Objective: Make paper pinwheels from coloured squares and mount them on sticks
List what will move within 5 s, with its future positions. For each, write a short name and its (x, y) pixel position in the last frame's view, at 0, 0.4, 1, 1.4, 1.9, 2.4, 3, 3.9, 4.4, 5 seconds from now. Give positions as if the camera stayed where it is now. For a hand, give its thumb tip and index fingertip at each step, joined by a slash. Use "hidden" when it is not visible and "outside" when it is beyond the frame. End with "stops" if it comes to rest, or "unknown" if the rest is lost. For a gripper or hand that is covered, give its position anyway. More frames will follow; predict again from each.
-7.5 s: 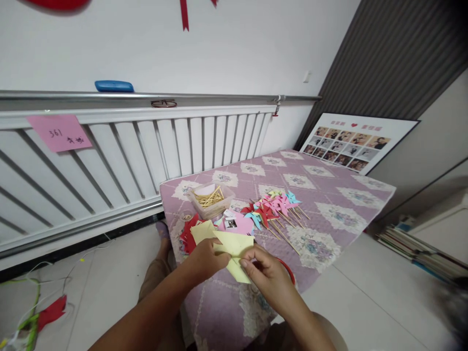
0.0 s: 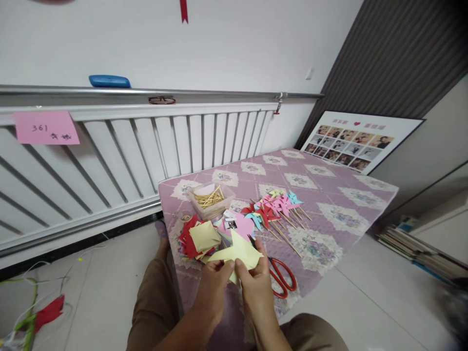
yellow pinwheel paper: (238, 254) (239, 256) (240, 257) (239, 258) (237, 265) (235, 273) (233, 273) (230, 263) (228, 264) (221, 275)
left hand: (236, 259)/(240, 257) (237, 260)/(240, 257) (240, 262)/(241, 259) (237, 262)/(239, 266) unknown
right hand: (238, 255)/(257, 240) (239, 257)/(258, 242) (240, 258)/(257, 242) (237, 260)/(255, 243) (259, 263)/(256, 256) (244, 272)/(246, 281) (239, 272)/(244, 280) (236, 266)/(238, 239) (231, 264)/(235, 229) (222, 273)/(225, 243)

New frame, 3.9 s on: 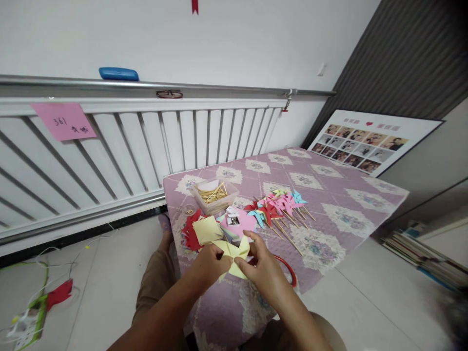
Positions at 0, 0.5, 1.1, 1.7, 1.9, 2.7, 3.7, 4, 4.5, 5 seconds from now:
yellow pinwheel paper: (233, 256) (231, 257) (223, 268) (215, 265) (215, 265) (214, 265) (227, 265) (234, 269) (241, 272) (245, 274)
left hand: (229, 259)/(224, 266) (228, 260)/(230, 262) (219, 268)/(219, 272) (210, 264)/(211, 274) (211, 264)/(211, 274) (211, 265)/(213, 269) (223, 265)/(226, 269) (232, 272)/(234, 275) (238, 275)/(240, 282) (243, 278)/(250, 275)
right hand: (239, 259)/(241, 234) (234, 257)/(239, 225) (225, 266)/(228, 238) (245, 252)/(242, 256) (239, 249)/(237, 253) (239, 248)/(237, 251) (253, 273)/(256, 285) (247, 284)/(251, 294) (259, 285)/(253, 287) (250, 282)/(245, 286)

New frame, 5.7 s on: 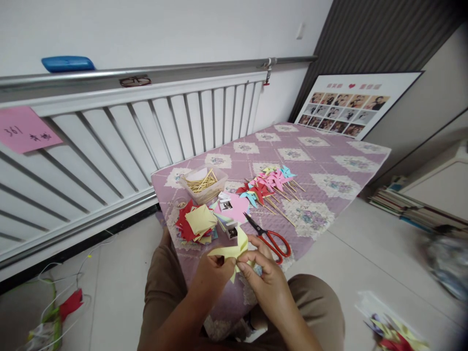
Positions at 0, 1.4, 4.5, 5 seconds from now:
left hand: (234, 260)/(241, 255) (227, 261)/(229, 265) (181, 228)/(185, 223) unknown
right hand: (239, 259)/(238, 266) (237, 260)/(234, 253) unknown

